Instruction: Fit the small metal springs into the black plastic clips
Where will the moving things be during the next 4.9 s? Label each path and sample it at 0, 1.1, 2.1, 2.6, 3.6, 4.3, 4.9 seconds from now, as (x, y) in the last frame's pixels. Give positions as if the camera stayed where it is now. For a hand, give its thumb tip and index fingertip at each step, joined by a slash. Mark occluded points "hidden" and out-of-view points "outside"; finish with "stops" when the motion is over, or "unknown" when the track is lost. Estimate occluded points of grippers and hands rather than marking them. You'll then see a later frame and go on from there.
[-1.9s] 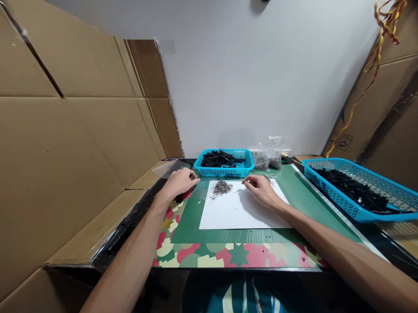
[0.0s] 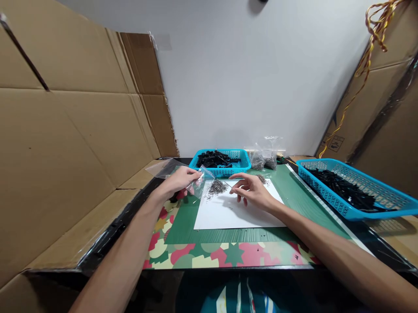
black plastic clip: hidden (207, 174) hidden hidden hidden (232, 168) (229, 171)
small clear zip bag: (201, 182) (224, 174) (227, 177) (223, 176) (223, 180) (229, 178) (231, 185)
left hand: (209, 175)/(198, 184) (226, 170)/(226, 175) (231, 180)/(231, 179) (227, 177)/(229, 177) (228, 172)/(230, 174) (228, 176)/(233, 174) (232, 179)/(231, 182)
right hand: (231, 189)/(229, 180) (232, 186)/(231, 181) (234, 183)/(233, 184) (234, 184)/(232, 181) (235, 177)/(237, 176) (237, 176)/(233, 174) (239, 175)/(229, 178)

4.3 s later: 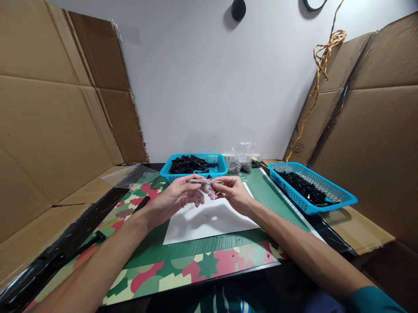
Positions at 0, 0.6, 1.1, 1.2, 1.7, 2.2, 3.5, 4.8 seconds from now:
black plastic clip: (208, 177) (205, 180) (198, 184) (198, 184) (198, 185) hidden (196, 181) (197, 184)
small clear zip bag: (205, 187) (207, 195) (205, 196) (207, 196) (205, 198) (203, 193) (206, 193) (213, 205)
left hand: (203, 185)/(209, 183) (208, 188)/(207, 192) (211, 191)/(211, 186) (210, 191)/(210, 187) (211, 189)/(211, 190) (210, 186)/(208, 193) (211, 189)/(208, 182) (211, 187)/(211, 185)

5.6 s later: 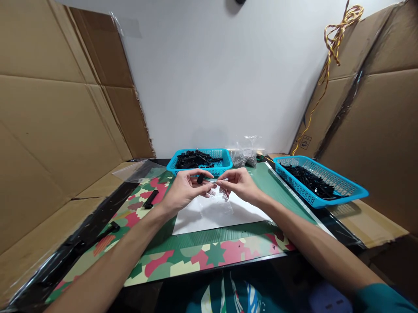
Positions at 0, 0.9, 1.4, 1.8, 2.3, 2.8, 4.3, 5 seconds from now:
small clear zip bag: (217, 197) (216, 196) (214, 195) (215, 196) (213, 192) (213, 188) stops

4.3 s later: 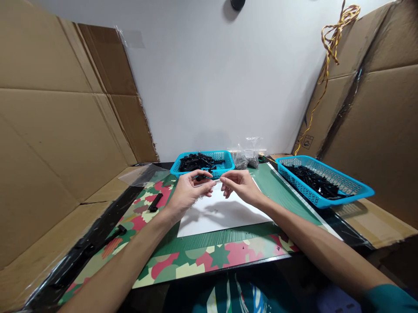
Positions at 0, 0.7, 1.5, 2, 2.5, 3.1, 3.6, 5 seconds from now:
small clear zip bag: (216, 186) (217, 187) (217, 187) (219, 186) (217, 185) (219, 181) (218, 181) (228, 180)
left hand: (219, 184)/(212, 178) (222, 185)/(216, 182) (223, 188)/(213, 186) (223, 185)/(216, 186) (223, 187)/(214, 186) (222, 182)/(214, 182) (221, 183)/(212, 184) (201, 185)/(206, 174)

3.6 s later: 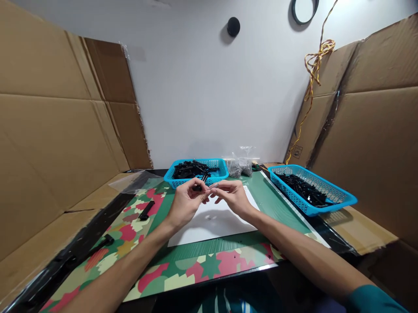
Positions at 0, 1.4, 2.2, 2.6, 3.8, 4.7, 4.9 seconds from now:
black plastic clip: (202, 182) (199, 188) (198, 187) (200, 187) (207, 190) (201, 188) (202, 188)
small clear zip bag: (212, 189) (222, 188) (218, 211) (224, 204) (226, 191) (229, 190) (231, 191)
small metal spring: hidden hidden (208, 221) (213, 208) (213, 194) stops
left hand: (215, 191)/(206, 192) (195, 193)/(200, 182) (203, 189)/(198, 185) (203, 189)/(203, 187) (214, 194)/(207, 202) (213, 190)/(206, 197) (214, 189)/(211, 195)
right hand: (211, 190)/(210, 192) (217, 189)/(216, 190) (210, 222)/(209, 219) (215, 212)/(215, 211) (214, 196)/(221, 192) stops

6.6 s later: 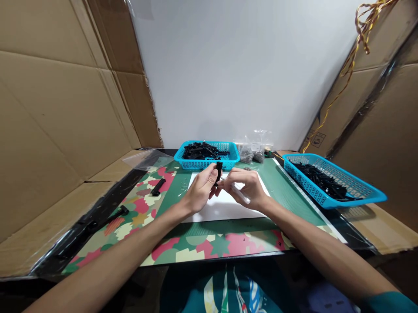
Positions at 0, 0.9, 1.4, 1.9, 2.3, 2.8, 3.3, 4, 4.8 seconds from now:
black plastic clip: (218, 173) (219, 173) (215, 183) (223, 178) (227, 184) (225, 188) (224, 188) (224, 187) (223, 158)
small clear zip bag: (240, 194) (233, 194) (234, 192) (239, 181) (239, 170) (231, 168) (228, 170) (228, 171) (241, 161)
left hand: (222, 169)/(222, 179) (223, 169)/(220, 177) (219, 166)/(223, 187) (223, 180)/(224, 175) (223, 184)/(225, 179) (224, 190)/(225, 191) (225, 190)/(224, 193) (229, 189)/(225, 191) (225, 164)/(222, 160)
right hand: (224, 184)/(226, 196) (222, 185)/(220, 190) (226, 181)/(223, 189) (231, 176)/(229, 180) (231, 169)/(228, 173) (223, 173)/(228, 184) (223, 178)/(229, 188) (223, 180)/(228, 190) (232, 163)/(234, 174)

